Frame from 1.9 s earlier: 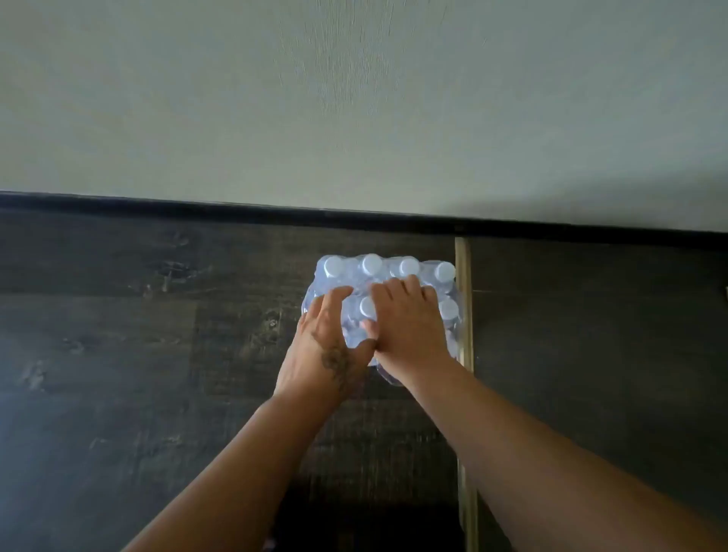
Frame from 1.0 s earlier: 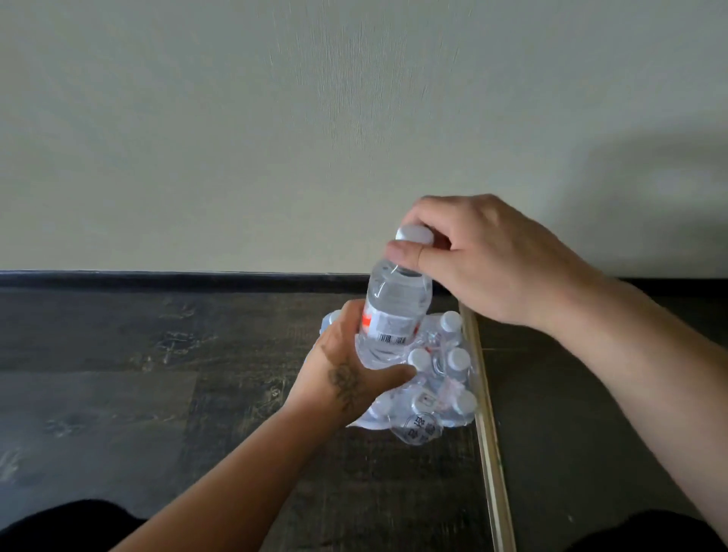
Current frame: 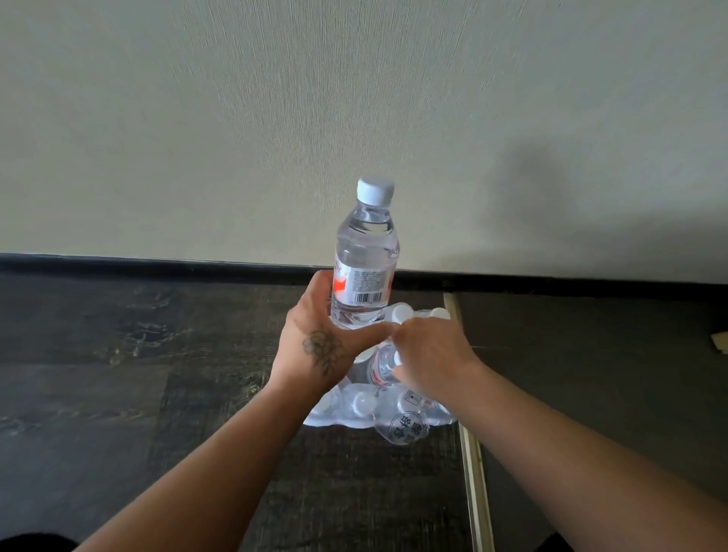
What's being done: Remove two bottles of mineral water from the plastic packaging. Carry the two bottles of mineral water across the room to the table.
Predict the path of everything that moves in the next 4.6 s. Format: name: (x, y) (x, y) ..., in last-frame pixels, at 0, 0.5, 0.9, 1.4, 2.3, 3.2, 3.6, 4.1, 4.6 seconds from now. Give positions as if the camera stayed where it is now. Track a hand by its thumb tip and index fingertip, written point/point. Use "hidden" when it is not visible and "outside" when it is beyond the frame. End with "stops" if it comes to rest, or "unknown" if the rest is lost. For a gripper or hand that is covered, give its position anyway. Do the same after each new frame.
clear water bottle with white cap and red-white label: (365, 271) (347, 263) (354, 262) (347, 261) (350, 264) hidden hidden hidden hidden
clear water bottle with white cap and red-white label: (387, 363) (419, 315) (415, 263) (402, 262) (417, 254) hidden hidden hidden hidden
left hand: (396, 325)/(355, 283) (378, 316)/(344, 281) (383, 316)/(351, 279) (377, 313)/(346, 274) (383, 314)/(358, 279) unknown
right hand: (399, 351)/(396, 339) (436, 297)/(450, 281) (439, 249)/(446, 240) (383, 275)/(394, 235) (397, 304)/(398, 263) unknown

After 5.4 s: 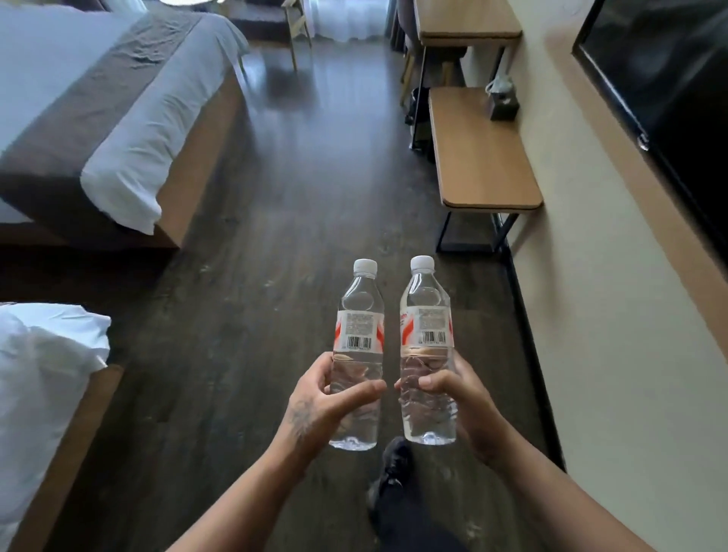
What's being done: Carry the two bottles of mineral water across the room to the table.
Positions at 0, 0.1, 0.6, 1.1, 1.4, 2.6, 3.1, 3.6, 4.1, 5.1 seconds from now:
clear water bottle with white cap and red-white label: (358, 354) (351, 294) (316, 118) (309, 30) outside outside outside outside outside outside
clear water bottle with white cap and red-white label: (428, 351) (414, 290) (358, 119) (340, 28) outside outside outside outside outside outside
left hand: (381, 387)/(365, 363) (376, 317)/(358, 303) (329, 121)/(321, 125) (317, 29)/(312, 37) outside outside outside outside outside outside
right hand: (419, 384)/(410, 352) (407, 316)/(400, 297) (353, 134)/(351, 134) (335, 37)/(338, 48) outside/(336, 9) outside outside outside outside outside

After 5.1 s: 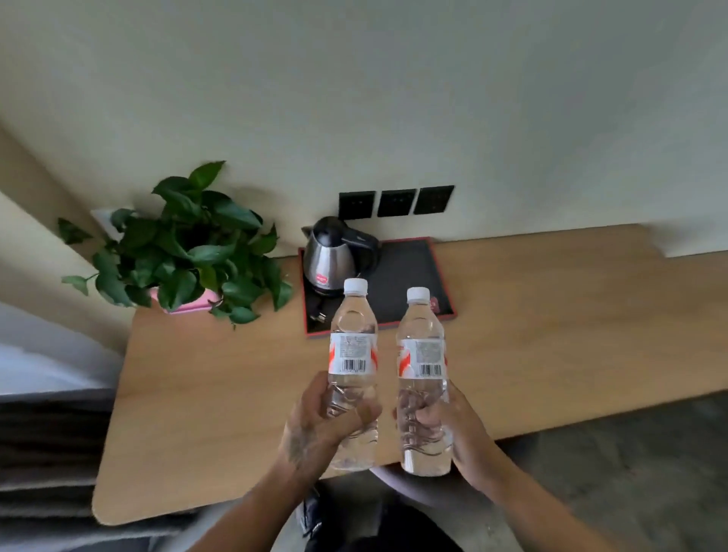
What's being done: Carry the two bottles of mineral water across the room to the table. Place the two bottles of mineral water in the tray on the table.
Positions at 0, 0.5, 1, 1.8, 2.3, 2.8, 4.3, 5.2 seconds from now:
clear water bottle with white cap and red-white label: (354, 374) (408, 346) (419, 254) (397, 244) (403, 241) (418, 221) (405, 227) (407, 230)
clear water bottle with white cap and red-white label: (423, 381) (466, 341) (461, 241) (430, 231) (429, 233) (439, 216) (433, 220) (434, 223)
left hand: (377, 412)/(362, 382) (439, 374)/(418, 355) (442, 282)/(417, 260) (414, 261)/(397, 243) (415, 257)/(402, 235) (434, 232)/(429, 216) (415, 210)/(408, 197) (416, 212)/(413, 203)
right hand: (413, 419)/(403, 396) (459, 377)/(443, 356) (449, 281)/(446, 251) (424, 259)/(423, 232) (428, 261)/(423, 239) (450, 214)/(449, 205) (436, 203)/(434, 197) (429, 205)/(448, 200)

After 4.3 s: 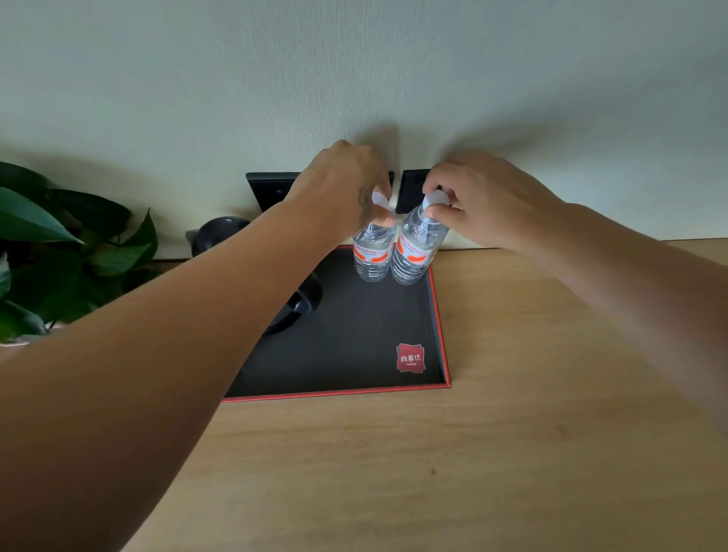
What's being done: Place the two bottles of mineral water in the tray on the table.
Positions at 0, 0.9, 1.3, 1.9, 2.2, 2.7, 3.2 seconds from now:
left hand: (393, 212)/(385, 185) (393, 217)/(392, 196) (399, 216)/(401, 202) (377, 206)/(383, 198) (380, 215)/(384, 195) (382, 208)/(395, 201) (386, 213)/(399, 198)
right hand: (433, 202)/(432, 188) (420, 204)/(456, 197) (421, 201)/(443, 181) (436, 214)/(451, 194) (427, 208)/(452, 190) stops

